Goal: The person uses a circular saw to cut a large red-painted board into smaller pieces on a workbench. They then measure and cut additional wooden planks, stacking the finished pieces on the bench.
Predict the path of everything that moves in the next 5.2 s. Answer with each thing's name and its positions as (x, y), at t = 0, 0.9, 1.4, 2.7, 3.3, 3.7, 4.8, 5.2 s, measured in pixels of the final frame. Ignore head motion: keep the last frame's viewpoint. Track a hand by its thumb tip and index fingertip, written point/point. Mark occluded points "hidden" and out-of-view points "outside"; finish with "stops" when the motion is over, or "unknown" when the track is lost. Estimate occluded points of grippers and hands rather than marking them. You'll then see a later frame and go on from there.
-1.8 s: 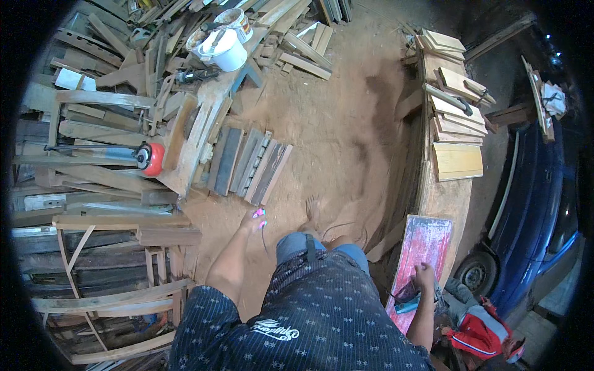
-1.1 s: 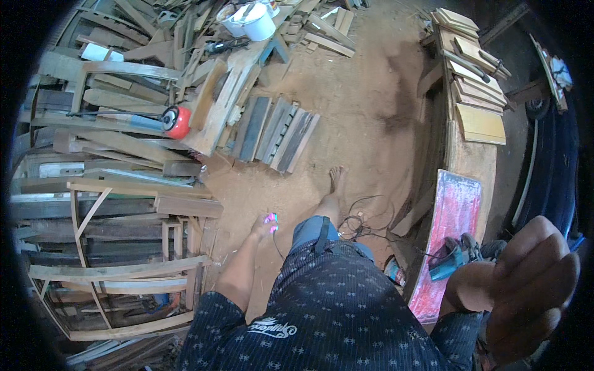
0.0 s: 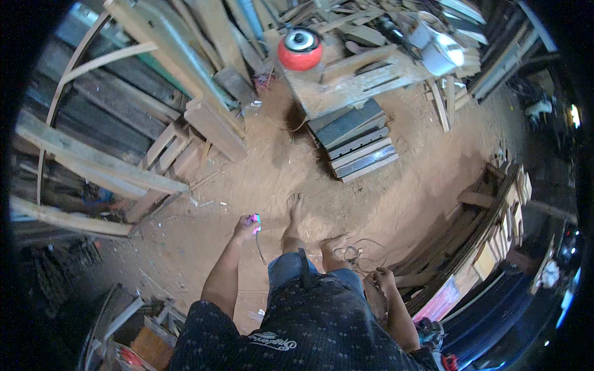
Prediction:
pink tape measure: (253, 223) (228, 213) (254, 163) (307, 74) stops
left hand: (259, 223)/(255, 219) (239, 214)/(233, 200) (182, 204)/(185, 205) (168, 176)/(169, 180) (227, 197)/(228, 195) (229, 208)/(226, 208) (375, 151)/(371, 153) (365, 172)/(364, 176)
right hand: (375, 272)/(375, 269) (251, 209)/(257, 197) (270, 160)/(270, 165) (296, 240)/(300, 241) (330, 290)/(328, 290) (342, 302)/(340, 301) (421, 274)/(420, 273) (467, 235)/(464, 233)

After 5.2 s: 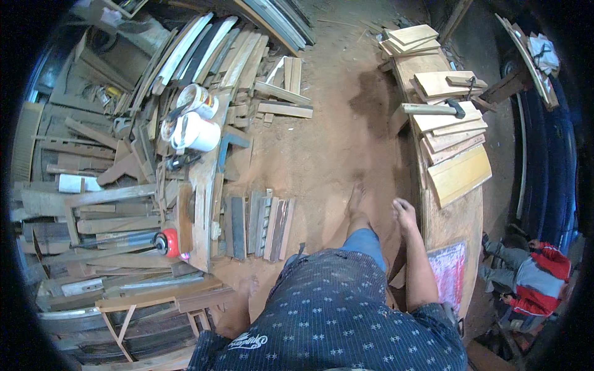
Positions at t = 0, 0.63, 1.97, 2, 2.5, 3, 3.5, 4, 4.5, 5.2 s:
wooden-handled hammer: (433, 109) (433, 109) (422, 64) (423, 65) (401, 80) stops
teal circular saw: (442, 324) (442, 324) (442, 324) (442, 324) (442, 324) (442, 324) (442, 324) (442, 324) (439, 358) outside
worn red-painted board: (448, 280) (448, 280) (448, 280) (448, 280) (448, 280) (448, 280) (448, 280) (448, 280) (420, 296) (436, 309)
left hand: (254, 274)/(257, 276) (293, 195)/(289, 198) (286, 247)/(287, 251) (287, 250)/(287, 254) (282, 211)/(282, 215) (273, 199)/(273, 204) (291, 190)/(289, 193) (348, 203)/(342, 202) (413, 243)/(409, 231) (451, 277)/(457, 267)
right hand: (395, 202)/(395, 200) (411, 109)/(398, 116) (424, 60)/(421, 60) (423, 61)/(420, 62) (429, 84)/(423, 84) (433, 219)/(428, 216) (418, 291)/(421, 291) (419, 300)/(418, 299) (419, 348)/(424, 347) outside

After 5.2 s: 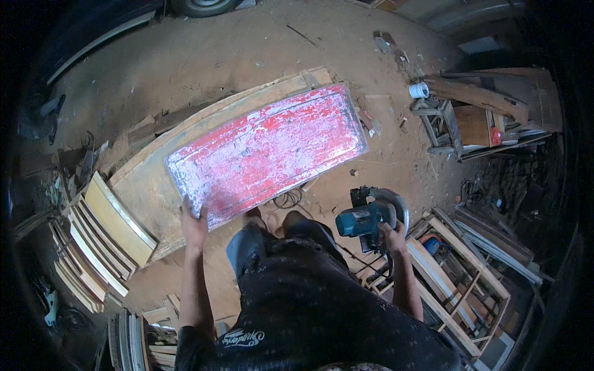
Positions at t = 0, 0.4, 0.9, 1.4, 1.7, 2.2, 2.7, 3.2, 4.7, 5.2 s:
teal circular saw: (373, 218) (373, 217) (381, 231) (385, 221) (387, 204) (374, 184) (376, 180) (377, 176) (353, 104) (340, 81)
worn red-painted board: (267, 153) (275, 150) (275, 150) (268, 147) (282, 146) (278, 144) (277, 144) (276, 144) (265, 152) (270, 153)
left hand: (207, 207)/(195, 198) (366, 369)/(383, 365) (396, 324)/(408, 308) (260, 145)/(240, 139) (264, 148)/(241, 142) (262, 146)/(242, 136) unknown
right hand: (380, 224)/(380, 222) (377, 217)/(376, 217) (380, 231)/(378, 227) (388, 227)/(386, 221) (386, 218)/(386, 212) (369, 200)/(371, 194) (370, 196)/(371, 193) (371, 191)/(372, 188) (348, 115)/(347, 112) (332, 81)/(332, 81)

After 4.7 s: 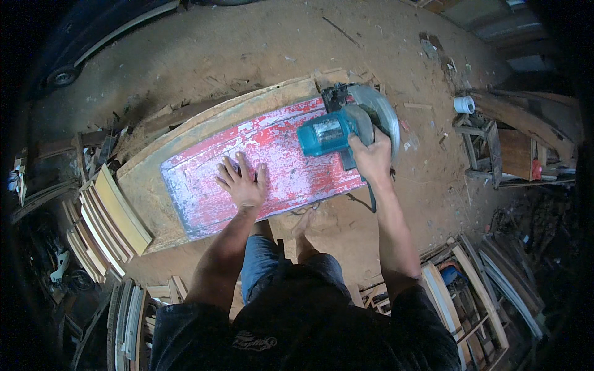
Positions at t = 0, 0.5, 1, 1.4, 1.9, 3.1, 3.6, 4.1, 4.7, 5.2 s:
teal circular saw: (351, 128) (336, 91) (415, 223) (413, 253) (416, 259) (286, 149) (284, 157) stops
worn red-painted board: (263, 165) (268, 167) (276, 165) (276, 165) (262, 157) (196, 305) (153, 320) (154, 303) (165, 202) (162, 210)
left hand: (263, 168)/(237, 154) (262, 167)/(237, 153) outside (372, 277)/(368, 268) (277, 178)/(286, 181) (227, 327)/(229, 323) (187, 341)/(191, 339) (153, 345)/(151, 339) outside/(89, 362) (79, 355)/(73, 349)
right hand: (354, 136)/(355, 131) (335, 89)/(339, 88) (419, 226)/(421, 214) (415, 252)/(417, 244) (427, 251)/(429, 247) (293, 179)/(294, 169) (244, 264)/(240, 239) (157, 245)/(158, 238) (186, 175)/(185, 171) (191, 186)/(189, 180)

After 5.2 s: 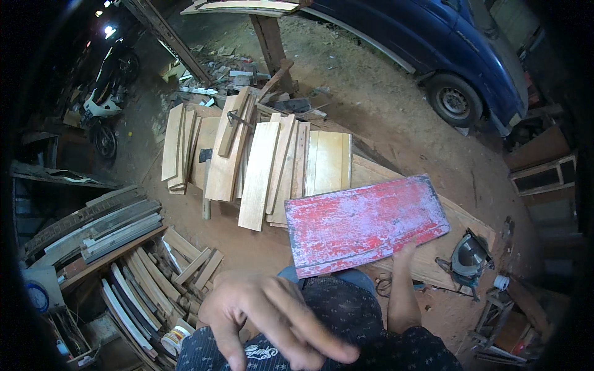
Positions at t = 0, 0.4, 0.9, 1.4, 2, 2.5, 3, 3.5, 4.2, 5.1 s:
worn red-painted board: (367, 224) (370, 224) (371, 227) (380, 224) (388, 220) (400, 201) (404, 201) (402, 203) (381, 223) (372, 217)
left hand: (238, 345)/(312, 343) (220, 265)/(298, 234) (247, 302)/(313, 274) (313, 222)/(310, 217) (316, 213)/(316, 204) (331, 193)/(332, 183) (336, 203)/(327, 186) (330, 204)/(329, 186) (305, 247)/(296, 230) (300, 236)/(294, 227)
right hand: (423, 239)/(413, 230) (420, 236)/(412, 229) (423, 238)/(415, 230) (434, 246)/(425, 239) (439, 236)/(433, 235) (447, 215)/(447, 212) (456, 217)/(453, 212) (454, 217)/(451, 212) (429, 233)/(426, 226) (380, 240)/(373, 239)

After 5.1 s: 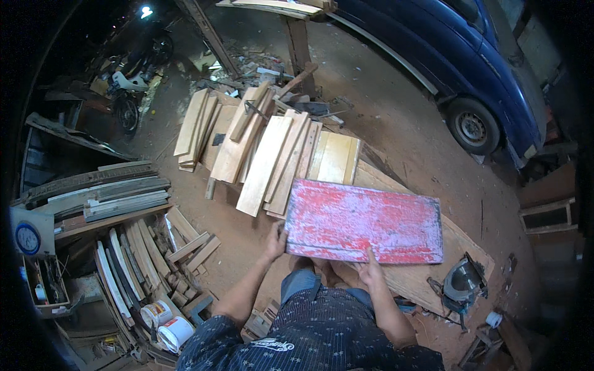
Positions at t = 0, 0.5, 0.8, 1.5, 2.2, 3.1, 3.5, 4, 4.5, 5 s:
wooden-handled hammer: (212, 179) (212, 179) (212, 179) (212, 179) (212, 179) (224, 161) (216, 162) (204, 151) (319, 212) (402, 252)
pale wooden plank: (264, 164) (263, 160) (270, 164) (344, 223) (342, 223) (341, 225) (341, 225) (341, 225) (341, 225) (339, 220)
left hand: (289, 231)/(284, 222) (271, 189)/(250, 173) (273, 190)/(250, 175) (325, 236)/(333, 206) (294, 226)/(288, 219) (224, 186)/(218, 182) (219, 180)/(219, 181) (206, 174)/(200, 178) (311, 261)/(303, 249) (287, 212)/(276, 208)
right hand: (370, 247)/(363, 245) (363, 249)/(356, 253) (372, 246)/(365, 249) (415, 218)/(428, 217) (388, 233)/(402, 224) (391, 257)/(407, 251) (374, 245)/(386, 244) (371, 252)/(381, 248) (325, 215)/(325, 213) (395, 245)/(400, 244)

